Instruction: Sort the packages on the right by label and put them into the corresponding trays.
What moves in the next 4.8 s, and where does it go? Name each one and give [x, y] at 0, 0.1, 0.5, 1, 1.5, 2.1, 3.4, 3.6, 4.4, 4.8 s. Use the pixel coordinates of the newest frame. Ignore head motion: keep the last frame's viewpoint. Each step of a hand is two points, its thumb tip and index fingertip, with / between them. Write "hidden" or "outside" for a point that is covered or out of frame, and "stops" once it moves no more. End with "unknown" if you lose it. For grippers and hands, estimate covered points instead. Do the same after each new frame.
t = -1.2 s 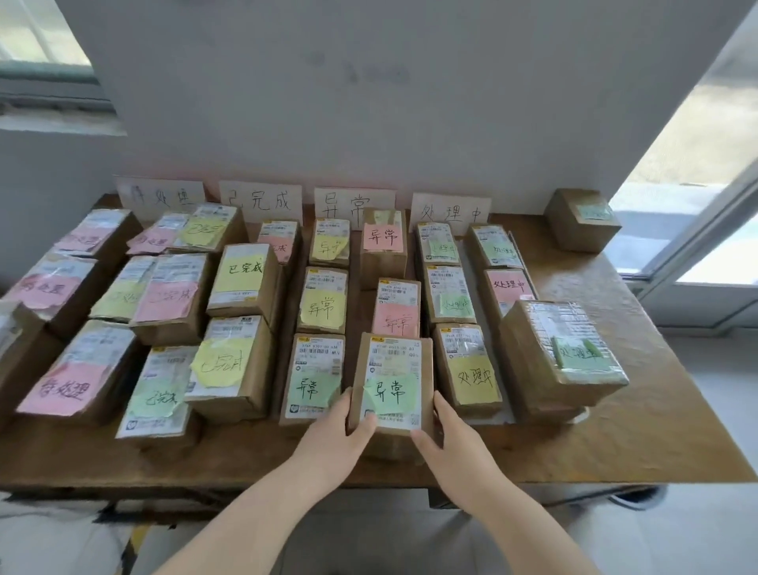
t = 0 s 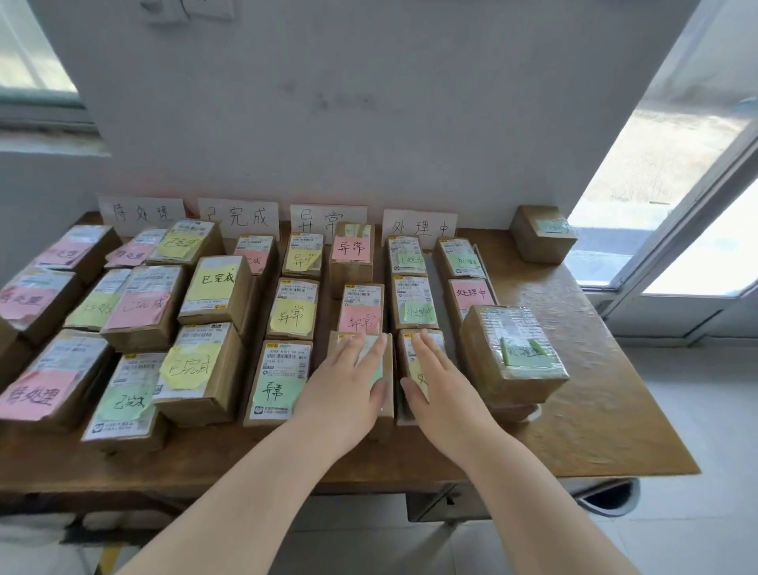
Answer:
plain cardboard box with green 处理中 note: [544, 234] [544, 234] [544, 234] [544, 234] [544, 234] [544, 234] [550, 265] [569, 245] [598, 252] [624, 282]
left hand: [389, 371]/[383, 321] [423, 368]/[415, 318] [594, 406]/[576, 349] [634, 376]/[619, 325] [616, 286]/[607, 251] [569, 252]/[554, 224] [573, 263]/[546, 251] [599, 249]/[569, 230] [633, 285]/[608, 238] [680, 326]/[649, 267]
right hand: [402, 373]/[412, 322] [437, 373]/[445, 318] [622, 413]/[626, 354] [654, 406]/[652, 357] [647, 328]/[654, 295] [596, 253]/[593, 232] [592, 264]/[580, 260] [619, 250]/[608, 239] [682, 284]/[670, 246] [736, 336]/[701, 281]

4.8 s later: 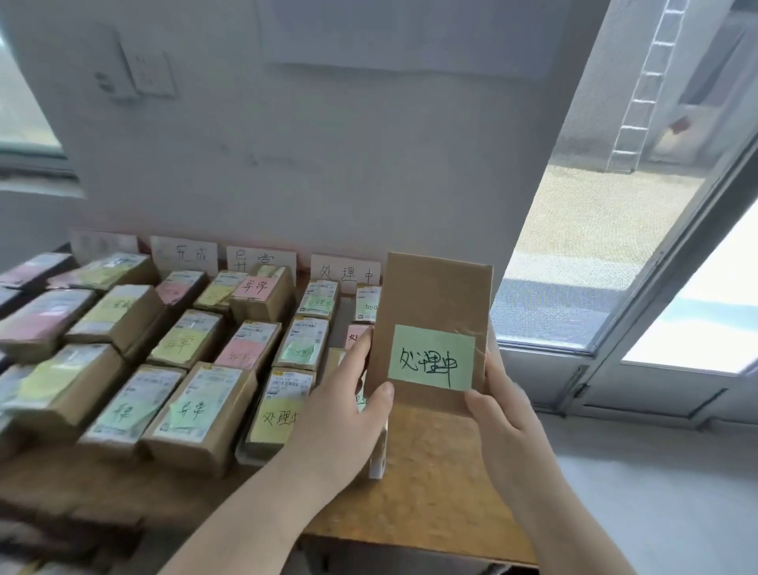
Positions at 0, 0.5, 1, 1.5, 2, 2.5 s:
plain cardboard box with green 处理中 note: [431, 334] [423, 398] [232, 380] [219, 393] [273, 382] [278, 390]
left hand: [392, 376]/[378, 316] [374, 467]/[344, 384] [136, 453]/[134, 386] [148, 436]/[155, 387] [232, 396]/[229, 370] [239, 410]/[233, 371]
right hand: [465, 395]/[459, 336] [457, 498]/[448, 418] [195, 474]/[246, 402] [184, 447]/[233, 399] [259, 403]/[297, 372] [250, 410]/[286, 375]

